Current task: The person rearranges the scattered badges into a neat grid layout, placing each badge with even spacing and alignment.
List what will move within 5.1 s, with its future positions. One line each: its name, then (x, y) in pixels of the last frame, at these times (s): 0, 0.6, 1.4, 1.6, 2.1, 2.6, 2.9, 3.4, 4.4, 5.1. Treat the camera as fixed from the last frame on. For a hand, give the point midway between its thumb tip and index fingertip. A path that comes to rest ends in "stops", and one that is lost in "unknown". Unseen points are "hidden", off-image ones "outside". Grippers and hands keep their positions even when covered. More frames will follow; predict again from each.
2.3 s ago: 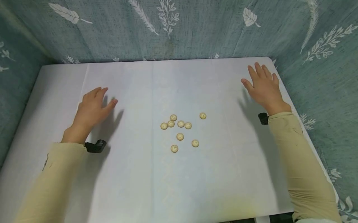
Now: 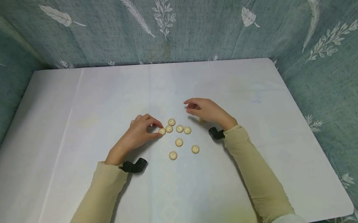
round cream button badge: (169, 129) (169, 129) (169, 129) (169, 129) (170, 129) (172, 129) (172, 129) (172, 128) (173, 123) (174, 108)
round cream button badge: (172, 122) (172, 122) (172, 122) (172, 122) (172, 122) (176, 124) (176, 124) (178, 127) (179, 130) (179, 130)
right hand: (181, 108) (176, 116) (169, 125) (169, 124) (167, 128) (169, 130) (168, 130) (169, 129) (168, 123) (170, 108)

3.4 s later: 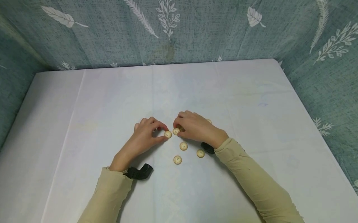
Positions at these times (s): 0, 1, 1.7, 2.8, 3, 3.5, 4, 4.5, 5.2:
round cream button badge: (176, 131) (178, 126) (178, 111) (172, 117) (170, 118) (168, 121) stops
right hand: (173, 132) (173, 125) (175, 110) (167, 116) (165, 117) stops

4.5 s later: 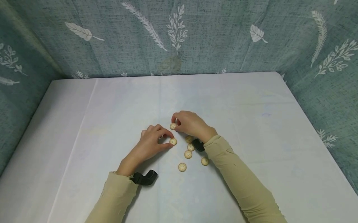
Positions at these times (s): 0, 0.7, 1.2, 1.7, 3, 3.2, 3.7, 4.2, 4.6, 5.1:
right hand: (170, 126) (170, 126) (175, 118) (181, 118) (183, 132) (183, 133) (184, 138) (185, 140) (184, 139) (181, 136)

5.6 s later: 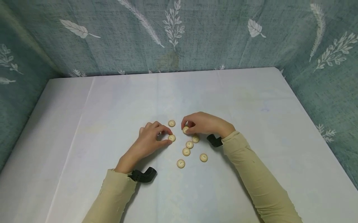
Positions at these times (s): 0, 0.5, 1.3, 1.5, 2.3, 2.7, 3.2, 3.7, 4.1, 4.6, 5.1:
round cream button badge: (186, 129) (190, 115) (189, 110) (188, 112) (186, 111) (185, 111) (184, 111) (181, 111) (176, 111) (174, 110) (173, 110)
right hand: (180, 130) (184, 116) (183, 111) (182, 112) (180, 112) (179, 111) (180, 112) (177, 111) (174, 111) (172, 111) (170, 110)

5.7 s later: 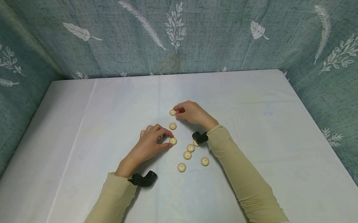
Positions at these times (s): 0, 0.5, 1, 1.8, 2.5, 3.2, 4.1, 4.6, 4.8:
round cream button badge: (182, 167) (182, 167) (182, 167) (182, 167) (182, 167) (182, 167) (180, 166) (179, 161) (180, 157)
right hand: (170, 113) (170, 113) (172, 110) (181, 127) (178, 153) (177, 166) (178, 167) (175, 162) (175, 159)

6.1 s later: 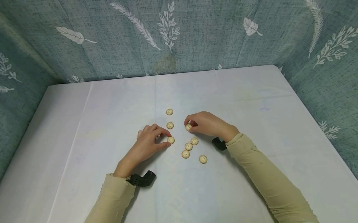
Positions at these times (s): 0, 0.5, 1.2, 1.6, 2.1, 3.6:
round cream button badge: (189, 127) (191, 124) (191, 121) (190, 119) (190, 119) (187, 112)
right hand: (184, 129) (186, 125) (185, 122) (185, 119) (185, 119) (181, 114)

